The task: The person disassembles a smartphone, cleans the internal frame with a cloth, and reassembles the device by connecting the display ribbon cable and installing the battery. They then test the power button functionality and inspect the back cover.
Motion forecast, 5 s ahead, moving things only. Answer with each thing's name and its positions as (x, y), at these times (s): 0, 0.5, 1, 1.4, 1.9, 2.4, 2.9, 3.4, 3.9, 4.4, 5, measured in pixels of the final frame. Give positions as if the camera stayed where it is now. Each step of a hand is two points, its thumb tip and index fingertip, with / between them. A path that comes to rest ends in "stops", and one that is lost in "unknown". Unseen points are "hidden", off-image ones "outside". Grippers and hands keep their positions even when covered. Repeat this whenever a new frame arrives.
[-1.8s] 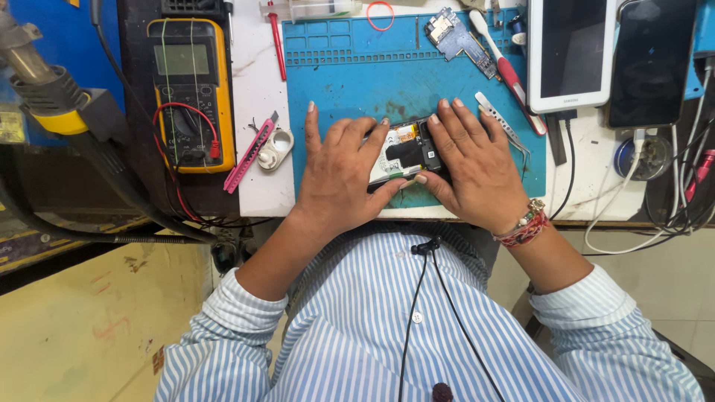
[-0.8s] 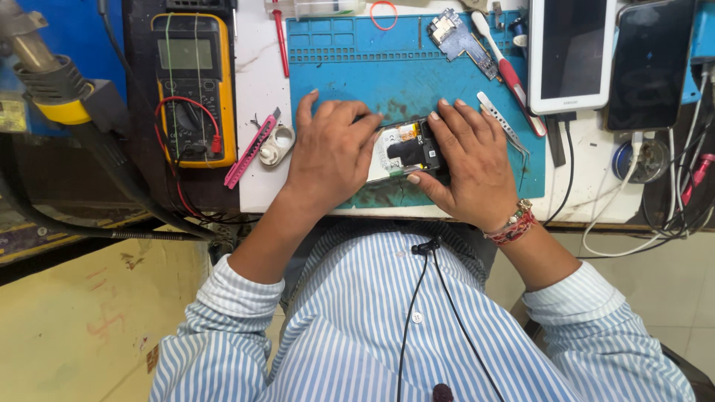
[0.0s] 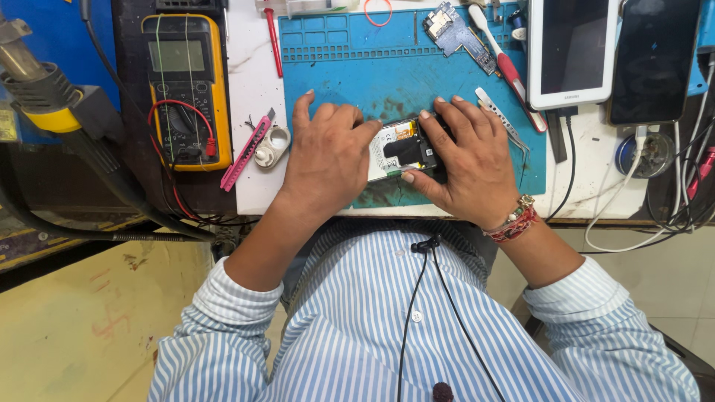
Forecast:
black smartphone with exposed battery: (399, 148) (399, 149) (394, 149) (396, 150) (394, 149) (396, 150) (396, 150) (393, 147) (397, 147) (418, 173) (435, 165)
left hand: (365, 143)/(379, 126) (383, 185)/(377, 127) (380, 190)/(373, 118) (368, 191)/(348, 135) (364, 193)/(347, 137) (361, 196)/(345, 140) (363, 196)/(343, 140) (360, 188)/(341, 136) (381, 183)/(363, 124) (399, 187)/(394, 172) (433, 169)/(448, 142)
right hand: (404, 176)/(425, 115) (420, 177)/(416, 119) (404, 180)/(398, 123) (402, 182)/(396, 123) (403, 182)/(397, 121) (432, 176)/(437, 111) (444, 171)/(443, 108) (434, 169)/(450, 137) (436, 179)/(461, 151) (445, 182)/(431, 173) (452, 174)/(455, 150)

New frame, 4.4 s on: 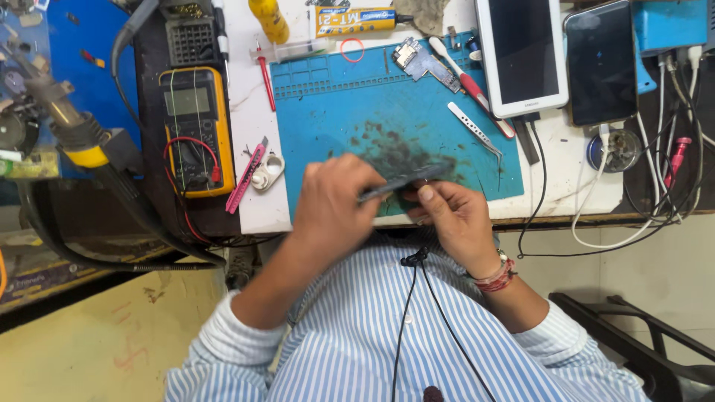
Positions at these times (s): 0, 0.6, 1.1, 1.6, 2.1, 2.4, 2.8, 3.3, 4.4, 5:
black smartphone with exposed battery: (400, 185) (408, 174) (397, 188) (390, 182) (381, 165) (395, 159) (385, 153) (393, 188) (416, 189) (396, 179)
left hand: (383, 199)/(377, 186) (404, 177)/(413, 152) (394, 192)/(404, 174) (376, 181)/(380, 163) (350, 161)/(340, 126) (380, 168)/(388, 151) (364, 166)/(362, 139) (376, 189)/(381, 172) (406, 193)/(423, 167) (384, 181)/(389, 164)
right hand: (426, 191)/(414, 185) (426, 181)/(425, 160) (421, 191)/(425, 168) (402, 183)/(405, 154) (406, 176)/(409, 148) (413, 171)/(421, 139) (426, 181)/(433, 157) (435, 195)/(435, 177) (428, 196)/(442, 167) (417, 189)/(434, 149)

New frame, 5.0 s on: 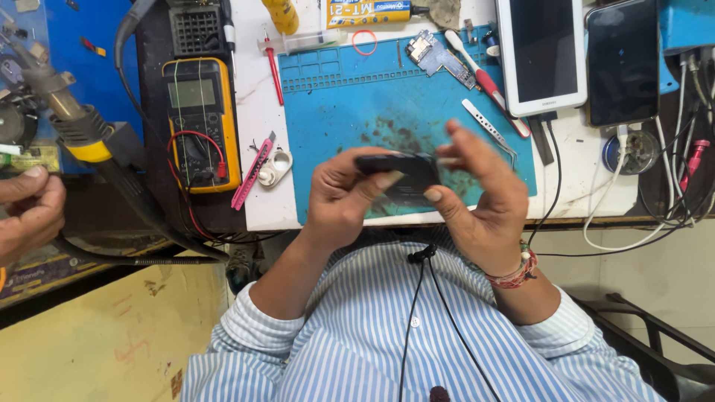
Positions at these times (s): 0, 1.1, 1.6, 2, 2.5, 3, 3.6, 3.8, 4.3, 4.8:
black smartphone with exposed battery: (404, 176) (389, 179) (387, 180) (376, 177) (373, 171) (366, 170) (368, 169) (367, 168) (369, 167) (376, 169)
curved metal tweezers: (488, 127) (488, 127) (488, 127) (484, 126) (493, 148) (460, 186) (457, 196) (454, 201) (438, 208) (474, 202)
left hand: (391, 179)/(397, 162) (349, 170)/(347, 141) (376, 182)/(366, 140) (365, 172)/(348, 157) (366, 167)/(346, 159) (368, 168)/(341, 161) (378, 173)/(344, 160) (377, 173)/(345, 160) (369, 170)/(351, 162) (370, 170)/(352, 160)
right hand: (427, 189)/(446, 147) (418, 206)/(431, 181) (413, 208)/(423, 191) (479, 143)/(495, 130) (471, 154)/(484, 148) (428, 183)/(445, 170) (419, 182)/(434, 171) (418, 179)/(431, 172) (412, 180)/(420, 170) (446, 181)/(454, 164)

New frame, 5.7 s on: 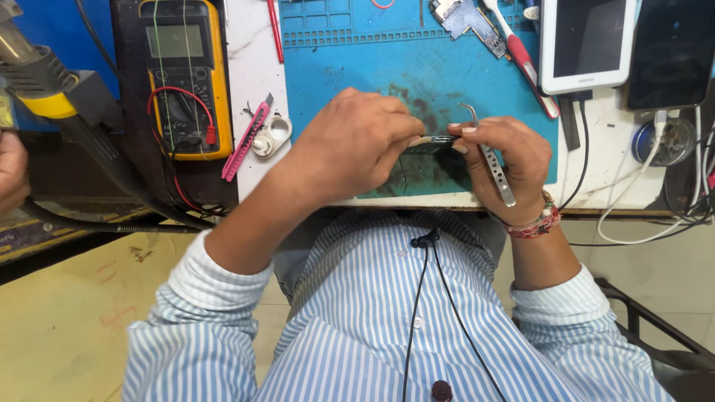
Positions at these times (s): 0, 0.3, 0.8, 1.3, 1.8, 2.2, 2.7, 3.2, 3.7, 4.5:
curved metal tweezers: (490, 160) (491, 156) (488, 151) (485, 153) (511, 147) (506, 143) (514, 139) (511, 136) (501, 149) (510, 147)
left hand: (412, 143)/(416, 135) (405, 132)/(419, 129) (404, 131)/(398, 135) (411, 134)/(400, 131) (410, 127)/(402, 121) (408, 128)/(400, 122) (405, 130)/(402, 126) stops
right hand: (460, 134)/(467, 130) (455, 135)/(467, 125) (456, 131)/(467, 121) (454, 135)/(467, 120) (482, 132)/(498, 109) (473, 135)/(479, 120) (478, 133)/(483, 117) (475, 133)/(479, 124) (467, 144)/(476, 127) (477, 140)/(482, 125)

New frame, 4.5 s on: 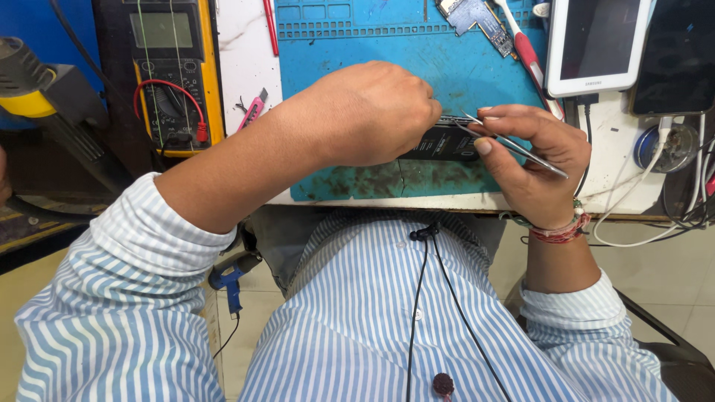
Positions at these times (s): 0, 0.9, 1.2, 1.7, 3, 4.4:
curved metal tweezers: (516, 148) (506, 164) (522, 151) (524, 143) (518, 147) (516, 145)

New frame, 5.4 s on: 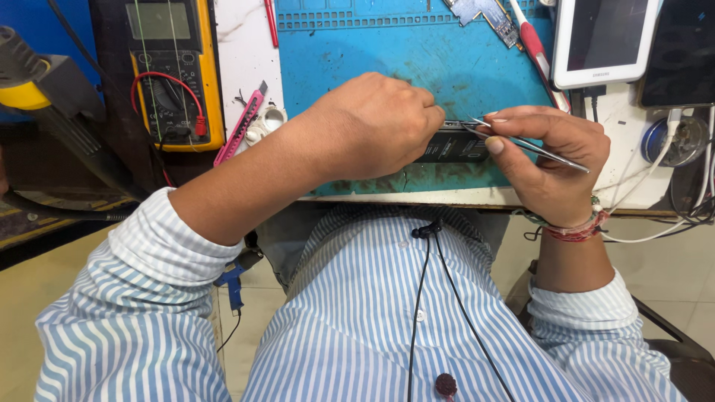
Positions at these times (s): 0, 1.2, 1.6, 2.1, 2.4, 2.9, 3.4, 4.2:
curved metal tweezers: (530, 146) (517, 160) (522, 156) (522, 157) (520, 155) (518, 158) (513, 154) (509, 162)
right hand: (492, 138)/(497, 127) (479, 150)/(489, 135) (484, 147)/(494, 132) (486, 149)/(494, 132) (485, 148)/(493, 131) (485, 148)/(494, 132) (478, 147)/(487, 129) (473, 148)/(484, 136)

